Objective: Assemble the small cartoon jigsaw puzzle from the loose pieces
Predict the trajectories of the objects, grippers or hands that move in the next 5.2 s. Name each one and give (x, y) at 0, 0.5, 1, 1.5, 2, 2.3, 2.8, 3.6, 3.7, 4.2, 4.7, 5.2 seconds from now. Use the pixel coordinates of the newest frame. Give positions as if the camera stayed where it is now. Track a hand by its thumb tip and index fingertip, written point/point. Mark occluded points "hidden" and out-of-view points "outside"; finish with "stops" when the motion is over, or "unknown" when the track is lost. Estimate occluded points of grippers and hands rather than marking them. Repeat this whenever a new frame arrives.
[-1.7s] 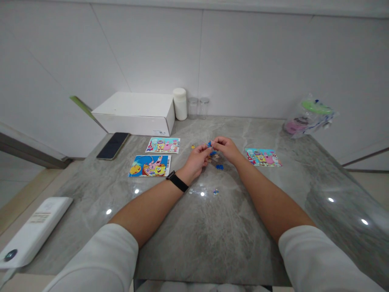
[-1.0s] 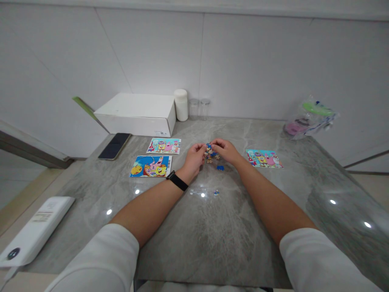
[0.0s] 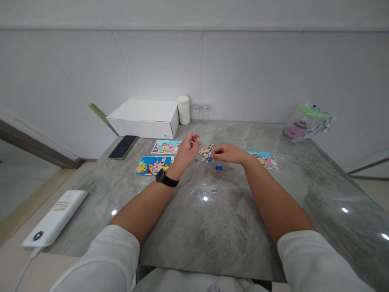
small blue puzzle piece: (210, 160) (200, 169) stops
small blue puzzle piece: (196, 161) (196, 161) (196, 161) (196, 161) (196, 161) (196, 160) (198, 153) (192, 159) (192, 159) (193, 160) (204, 164) (206, 167)
left hand: (199, 142)/(200, 139) (195, 171)/(197, 170) (193, 174)/(200, 172) (195, 179)/(203, 174) (195, 180)/(203, 174) (196, 180)/(203, 175) (194, 167)/(194, 165) (190, 160)/(190, 164) (190, 159)/(189, 164) (191, 161)/(190, 165) (194, 173)/(198, 171) (195, 176)/(203, 175)
right hand: (210, 159)/(214, 162) (201, 167)/(203, 170) (213, 149)/(215, 154) (214, 151)/(215, 153) (203, 158)/(200, 155) (199, 161)/(195, 160) (199, 154)/(199, 154) (197, 155)/(196, 155) (196, 156)/(197, 159) (194, 160)/(197, 162) (206, 164)/(207, 165) (209, 167)/(211, 169)

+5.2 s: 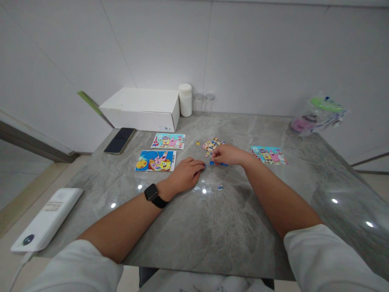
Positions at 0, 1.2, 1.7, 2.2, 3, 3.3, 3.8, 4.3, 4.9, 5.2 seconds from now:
left hand: (200, 172)/(208, 171) (199, 174)/(208, 171) (199, 174)/(208, 171) (199, 174)/(208, 171) (199, 174)/(208, 170) (196, 169)/(204, 166) (204, 175)/(208, 168) (203, 172)/(207, 168) (209, 147)/(212, 145) (214, 148)/(216, 147)
right hand: (215, 162)/(216, 165) (210, 163)/(211, 165) (209, 162)/(211, 163) (210, 160)/(212, 160) (212, 165)/(208, 164) (214, 158)/(209, 157) (231, 138)/(229, 137) (232, 141)/(230, 140) (218, 153)/(216, 149) (219, 149)/(216, 148)

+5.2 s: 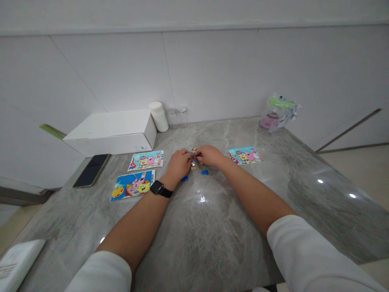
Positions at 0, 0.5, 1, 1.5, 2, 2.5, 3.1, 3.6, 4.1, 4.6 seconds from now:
small blue puzzle piece: hidden (196, 150) (196, 147) (204, 152) hidden hidden hidden hidden hidden hidden
left hand: (192, 159)/(195, 157) (192, 159)/(194, 158) (193, 155)/(194, 154) (189, 155)/(193, 154) (184, 154)/(188, 152) (185, 154)/(188, 153) (188, 152)/(189, 154) stops
right hand: (198, 158)/(195, 158) (199, 152)/(196, 152) (197, 148)/(196, 146) (208, 153)/(204, 152) (199, 158)/(195, 156) (198, 153)/(196, 153) (191, 150)/(194, 151) stops

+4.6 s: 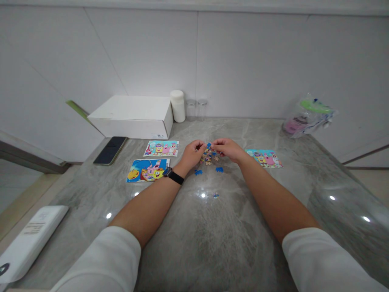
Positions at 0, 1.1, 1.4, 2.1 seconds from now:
blue patterned puzzle piece: (208, 146) (210, 171) (207, 169) (206, 167)
left hand: (206, 145)/(205, 149) (208, 171)/(207, 175) (204, 168)/(204, 172) (204, 167)/(203, 171)
right hand: (209, 148)/(212, 149) (210, 173)/(210, 170) (208, 171)/(207, 167) (207, 169)/(205, 168)

